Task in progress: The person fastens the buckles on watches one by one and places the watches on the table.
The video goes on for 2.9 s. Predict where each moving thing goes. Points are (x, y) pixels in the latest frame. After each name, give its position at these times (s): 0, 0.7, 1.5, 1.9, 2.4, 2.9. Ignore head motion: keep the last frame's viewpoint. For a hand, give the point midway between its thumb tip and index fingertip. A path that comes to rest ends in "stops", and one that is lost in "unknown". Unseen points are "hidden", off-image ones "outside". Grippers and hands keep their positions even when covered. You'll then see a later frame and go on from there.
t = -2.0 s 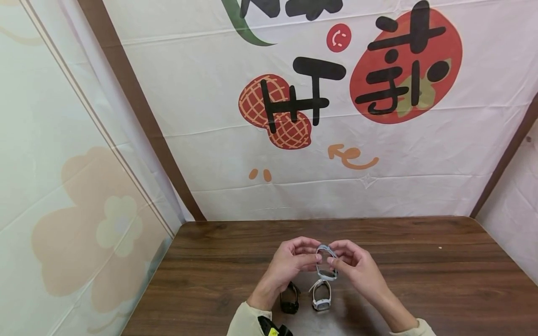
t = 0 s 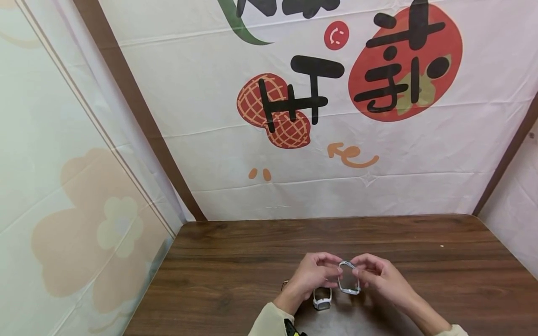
light blue-gray watch: (349, 278) (355, 289) stops
left hand: (332, 266) (338, 278) (339, 281) (338, 281) (339, 277) (338, 274)
right hand: (340, 268) (347, 278) stops

